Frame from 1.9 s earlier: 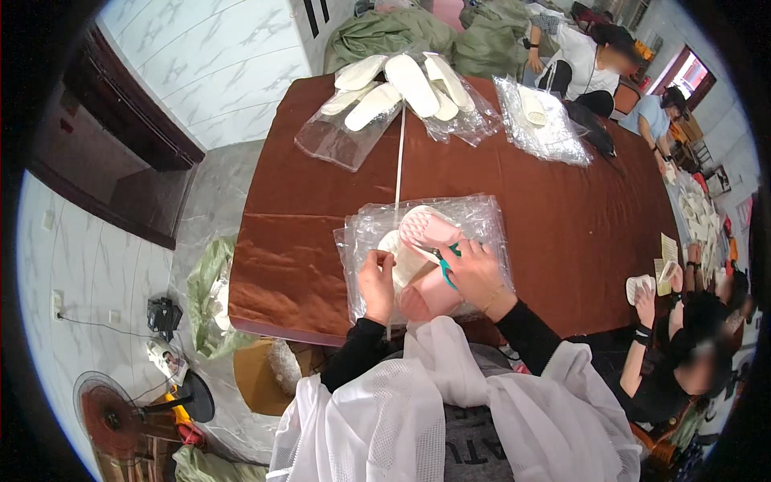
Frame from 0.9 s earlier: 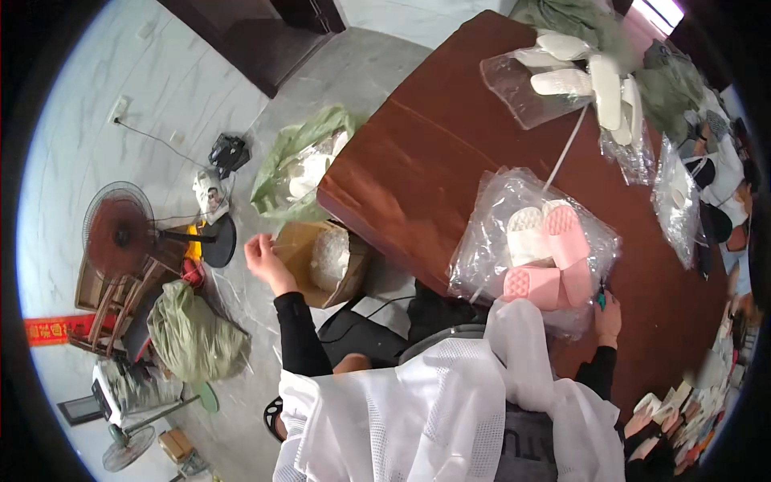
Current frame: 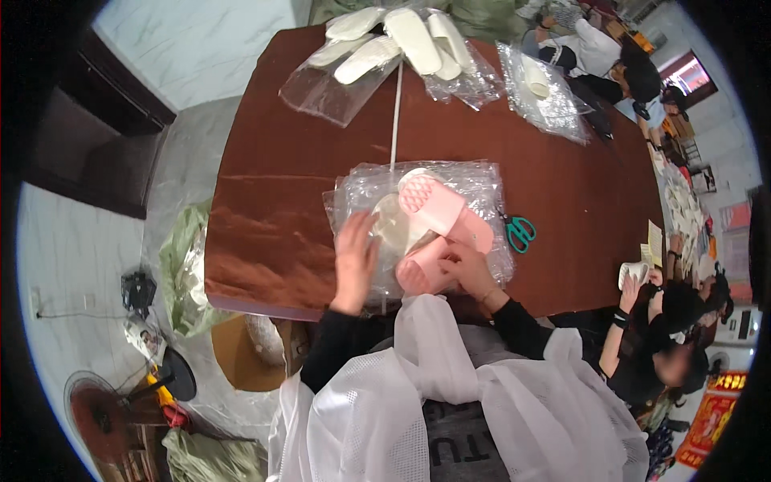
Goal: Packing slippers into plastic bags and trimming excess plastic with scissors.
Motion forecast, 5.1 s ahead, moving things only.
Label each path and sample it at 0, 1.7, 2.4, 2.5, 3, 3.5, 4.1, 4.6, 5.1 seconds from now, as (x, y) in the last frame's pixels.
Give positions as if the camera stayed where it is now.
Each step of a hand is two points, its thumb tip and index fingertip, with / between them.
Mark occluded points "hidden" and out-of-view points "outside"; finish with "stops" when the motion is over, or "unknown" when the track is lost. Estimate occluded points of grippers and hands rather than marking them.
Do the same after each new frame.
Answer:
pink slipper: (446, 211) (489, 227) (569, 211) stops
pink slipper: (431, 265) (489, 239) (565, 199) stops
white slipper: hidden (478, 195) (478, 195) (478, 195) (478, 195) (487, 194) (544, 188) (519, 230) (559, 247)
white slipper: (395, 224) (395, 224) (395, 224) (395, 224) (395, 224) (440, 225) (466, 234) (479, 272) (516, 269)
clear plastic bag: (418, 229) (418, 229) (434, 230) (427, 232) (416, 234) (410, 234) (400, 231) (405, 225) (417, 226)
left hand: (372, 240)/(371, 218) (398, 235)/(389, 205) (374, 238)/(376, 216) (363, 241)/(360, 221) (369, 242)/(361, 223) (370, 244)/(363, 222) (382, 234)/(379, 210) (317, 224)/(300, 212) (326, 221)/(326, 220)
right hand: (447, 259)/(449, 259) (486, 228)/(483, 221) (497, 227)/(494, 226) (487, 226)/(479, 226) (433, 243)/(424, 233) (457, 216)/(458, 211) (496, 225)/(497, 214) (500, 261)/(502, 254) (502, 234)/(505, 227)

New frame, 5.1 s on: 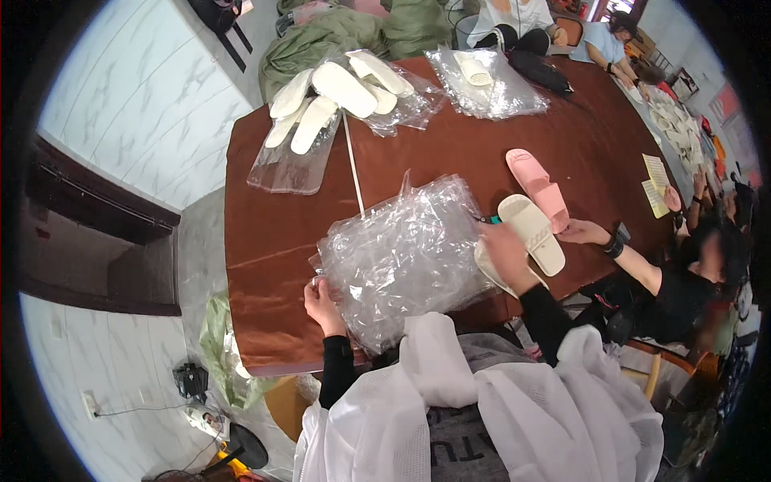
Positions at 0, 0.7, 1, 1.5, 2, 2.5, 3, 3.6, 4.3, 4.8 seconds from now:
white slipper: (531, 234) (534, 233) (529, 232) (529, 232) (530, 231) (523, 188) (402, 232) stops
white slipper: (502, 269) (507, 267) (505, 263) (505, 263) (502, 267) (501, 240) (407, 279) (412, 276) (445, 226) (455, 212)
left hand: (322, 280)/(323, 279) (329, 261)/(329, 262) (370, 288)/(348, 264) (365, 309)/(353, 283) (362, 312)/(352, 283) (364, 306)/(351, 280) (366, 295)/(349, 275) (385, 307)/(366, 283) (379, 300)/(369, 277) (373, 283)/(362, 261)
right hand: (483, 238)/(484, 230) (512, 240)/(510, 230) (412, 257)/(396, 237) (517, 217)/(517, 208) (519, 235)/(517, 233) (532, 198)/(524, 200) (415, 252)/(405, 243) (418, 270)/(421, 260) (471, 255)/(469, 241) (477, 219)/(478, 218)

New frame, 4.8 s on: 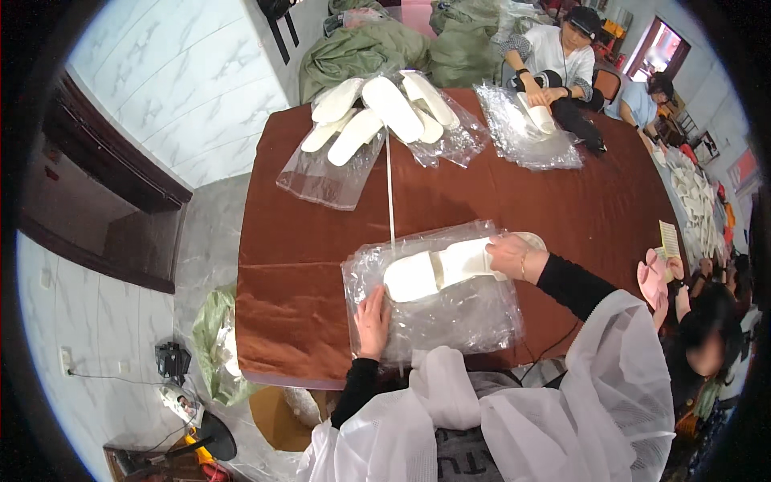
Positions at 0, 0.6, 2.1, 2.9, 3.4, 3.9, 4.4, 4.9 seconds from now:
white slipper: (428, 272) (451, 243) (613, 149) stops
white slipper: (484, 257) (469, 265) hidden (621, 146) stops
white slipper: (393, 108) (393, 108) (393, 108) (440, 301) (429, 281) (435, 283) (426, 286) (426, 286)
white slipper: hidden hidden (411, 91) (460, 345) (441, 328) (457, 333) (437, 346) (437, 346)
clear plastic bag: (441, 125) (441, 125) (427, 121) (458, 289) (442, 294) (445, 293) (440, 297) (430, 294)
left hand: (388, 310)/(382, 288) (388, 311)/(380, 290) (396, 316)/(388, 300) (382, 311)/(379, 296) (378, 306)/(374, 288) (383, 331)/(378, 322) (383, 334)/(378, 328) (380, 335)/(374, 332)
right hand: (502, 266)/(503, 265) (476, 281)/(475, 267) (442, 115)/(441, 109) (508, 198)/(504, 194) (523, 277)/(530, 265) (520, 294)/(509, 291) (502, 301)/(490, 297) (429, 309)/(422, 297)

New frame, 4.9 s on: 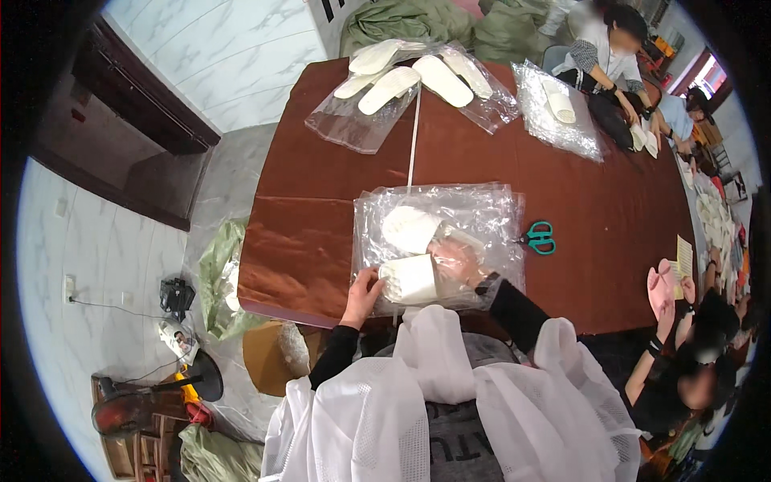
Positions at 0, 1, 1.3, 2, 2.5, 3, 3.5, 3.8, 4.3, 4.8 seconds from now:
teal-handled scissors: (536, 239) (536, 239) (536, 239) (536, 239) (536, 239) (536, 239) (537, 250) (524, 257) (546, 263) (464, 234)
white slipper: (431, 235) (424, 237) (472, 239) (441, 227) (582, 201) (444, 223) (437, 225) stops
white slipper: (424, 278) (416, 278) (462, 278) (439, 267) (561, 228) (432, 265) stops
left hand: (382, 282)/(377, 278) (383, 257)/(379, 234) (390, 257)/(391, 236) (384, 257)/(375, 233) (396, 256)/(381, 230) (384, 257)/(376, 229) (390, 252)/(392, 244) (452, 257)/(445, 251) (447, 253)/(446, 250) (447, 250)/(444, 249)
right hand: (435, 263)/(430, 250) (432, 268)/(422, 255) (482, 264)/(475, 253) (454, 252)/(444, 241) (581, 225)/(586, 216) (449, 248)/(443, 237) (548, 262)/(550, 246) (528, 268)/(533, 245) (543, 272)/(553, 258) (466, 252)/(468, 226)

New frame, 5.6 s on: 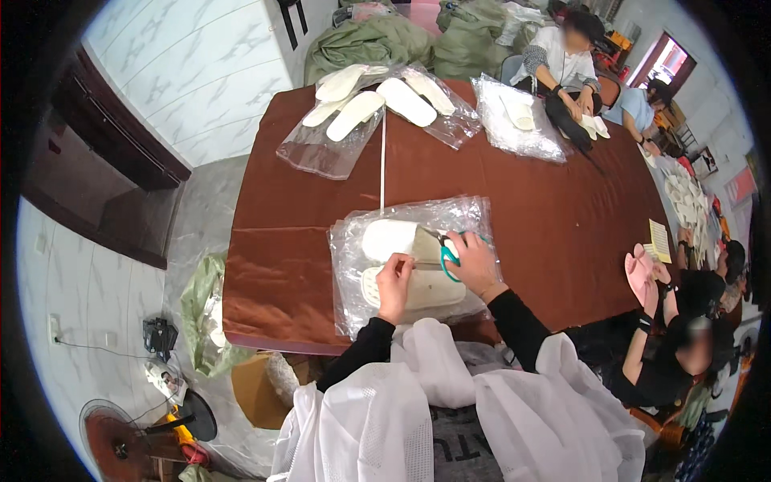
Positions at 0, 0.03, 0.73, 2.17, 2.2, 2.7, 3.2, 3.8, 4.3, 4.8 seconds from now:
teal-handled scissors: (446, 247) (446, 251) (495, 243) (513, 265) stops
white slipper: (407, 242) (407, 242) (407, 242) (407, 242) (407, 242) (407, 242) (416, 241) (557, 214) (569, 212) (569, 212)
white slipper: (413, 288) (413, 288) (413, 288) (447, 273) (453, 270) (466, 265) (440, 258) (559, 232) (574, 225) (574, 225)
white slipper: (324, 111) (324, 111) (324, 111) (324, 111) (324, 111) (324, 111) (324, 111) (324, 111) (324, 111) (315, 129)
clear plastic bag: (328, 139) (328, 139) (328, 139) (328, 139) (328, 139) (328, 139) (328, 139) (328, 139) (328, 139) (313, 107)
left hand: (410, 261)/(411, 261) (408, 261)/(409, 262) (300, 272)/(305, 272) (367, 271)/(362, 251) (367, 271)/(360, 252) (374, 273)/(362, 249) (371, 276)/(359, 251) (370, 276)/(363, 255) (372, 283)/(363, 263) (376, 277)/(369, 257)
right hand: (446, 258)/(450, 234) (447, 261)/(450, 237) (494, 252)/(499, 236) (445, 282)/(444, 276) (457, 279)/(455, 272) (468, 268)/(464, 273) (444, 244)/(435, 245) (546, 193)/(535, 182) (340, 190)/(329, 174) (350, 82)/(349, 84)

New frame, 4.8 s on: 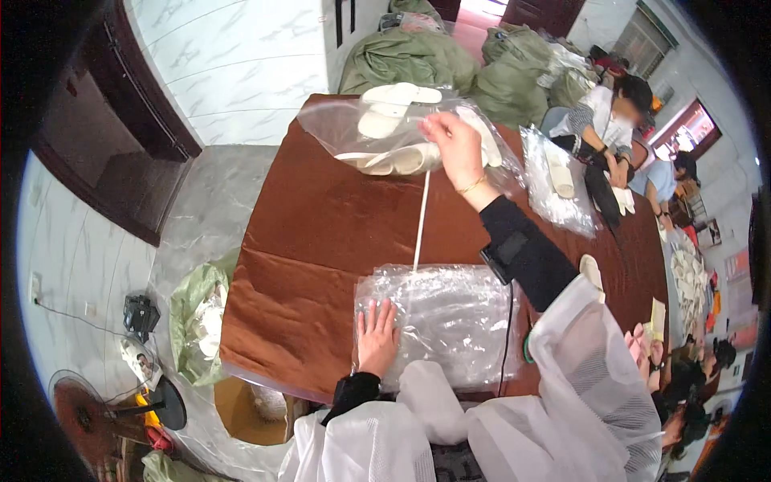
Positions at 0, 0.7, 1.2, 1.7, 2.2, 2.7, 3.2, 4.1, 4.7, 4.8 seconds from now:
white slipper: (400, 160) (436, 334) (434, 335) (441, 324) (441, 322) (448, 316) (442, 309) stops
white slipper: (367, 159) (459, 372) (457, 370) (453, 362) (450, 362) (438, 357) (412, 337) stops
clear plastic bag: (373, 135) (461, 343) (457, 343) (453, 337) (448, 339) (452, 342) (438, 329) (435, 322) stops
left hand: (397, 329)/(393, 308) (392, 323)/(392, 299) (390, 326)/(390, 300) (383, 322)/(384, 299) (388, 336)/(379, 328) (378, 294)/(378, 292) (358, 319)/(356, 303) (365, 327)/(363, 308) unknown
right hand: (428, 122)/(424, 123) (560, 340)/(553, 346) (532, 320)/(522, 321) (513, 337)/(514, 330) (518, 335)/(522, 324) (544, 332)/(542, 333) (499, 331)/(488, 327) (452, 323)/(459, 313) (449, 316)/(458, 308) (450, 315)/(459, 304)

